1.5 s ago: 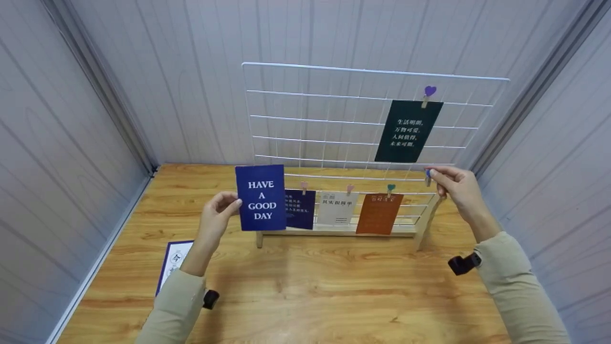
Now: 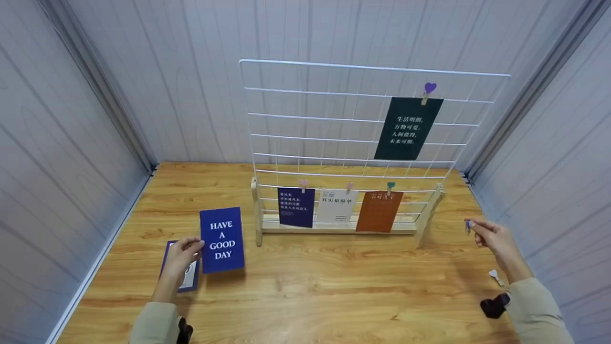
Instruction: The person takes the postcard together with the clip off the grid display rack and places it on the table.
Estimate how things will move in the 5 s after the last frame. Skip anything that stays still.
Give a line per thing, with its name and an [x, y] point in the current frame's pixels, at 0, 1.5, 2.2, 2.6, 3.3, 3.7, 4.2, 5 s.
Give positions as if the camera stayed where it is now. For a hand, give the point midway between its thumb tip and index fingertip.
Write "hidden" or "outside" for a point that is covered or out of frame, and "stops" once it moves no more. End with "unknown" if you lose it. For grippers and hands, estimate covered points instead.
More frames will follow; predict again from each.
blue "HAVE A GOOD DAY" postcard: [221, 240] [224, 260] [223, 266] stops
blue heart clip: [468, 226] hidden hidden hidden [480, 276] stops
left hand: [200, 239] [203, 256] [200, 258] [201, 254] [208, 232] [223, 222] [241, 215] [262, 212]
right hand: [463, 219] [476, 267] [476, 269] [477, 270] [477, 257] [469, 241] [460, 228] [446, 215]

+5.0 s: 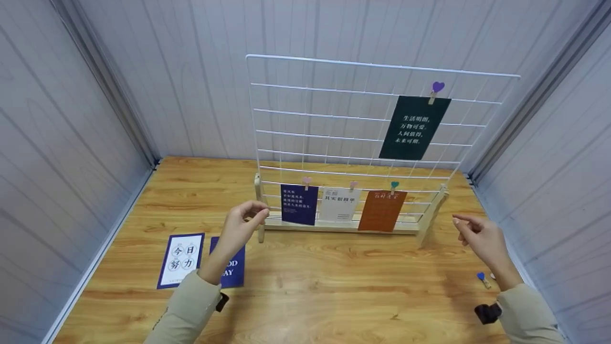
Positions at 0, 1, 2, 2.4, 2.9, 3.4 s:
left hand: [265, 209] [297, 204] [337, 188] [346, 180] [357, 171] [366, 157]
right hand: [450, 216] [432, 201] [426, 179] [428, 165] [435, 148] [438, 134]

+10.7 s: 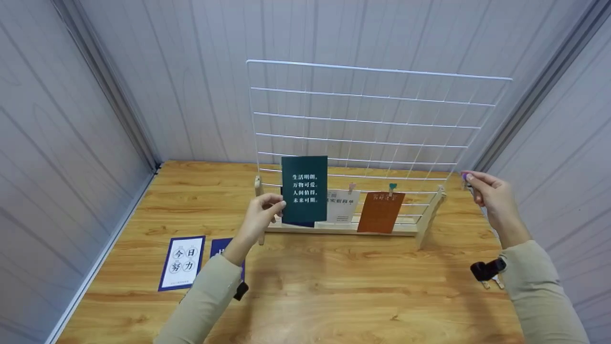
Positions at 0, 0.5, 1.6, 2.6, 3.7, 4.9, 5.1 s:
dark green postcard: [305, 189] [293, 210] [270, 248] [263, 266] [266, 271] stops
purple heart clip: [466, 179] [466, 196] [466, 233] [464, 258] hidden hidden [470, 280]
left hand: [282, 200] [270, 221] [249, 257] [243, 273] [244, 275] [250, 251] [253, 249]
right hand: [462, 173] [462, 190] [463, 228] [462, 254] [468, 275] [460, 255] [453, 250]

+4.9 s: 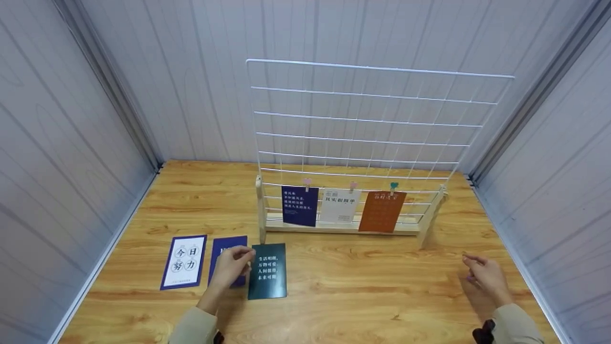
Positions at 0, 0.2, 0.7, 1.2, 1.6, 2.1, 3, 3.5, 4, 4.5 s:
left hand: [251, 250] [254, 248] [260, 244] [270, 239] [275, 237] [280, 235] [281, 222] [278, 211] [282, 205] [281, 205]
right hand: [462, 254] [455, 249] [431, 242] [412, 238] [395, 236] [381, 235] [355, 225] [343, 217] [332, 209] [320, 194]

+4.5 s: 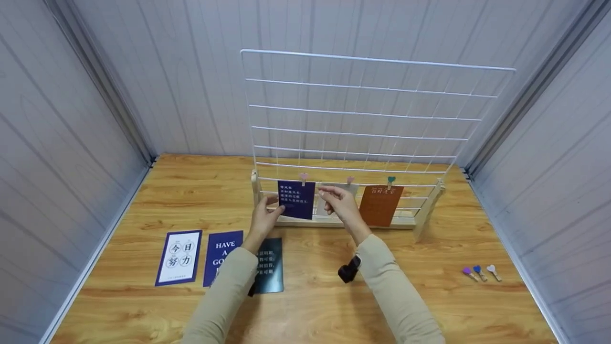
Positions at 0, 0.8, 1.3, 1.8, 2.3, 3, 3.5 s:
right hand: [317, 189] [305, 173] [302, 171] stops

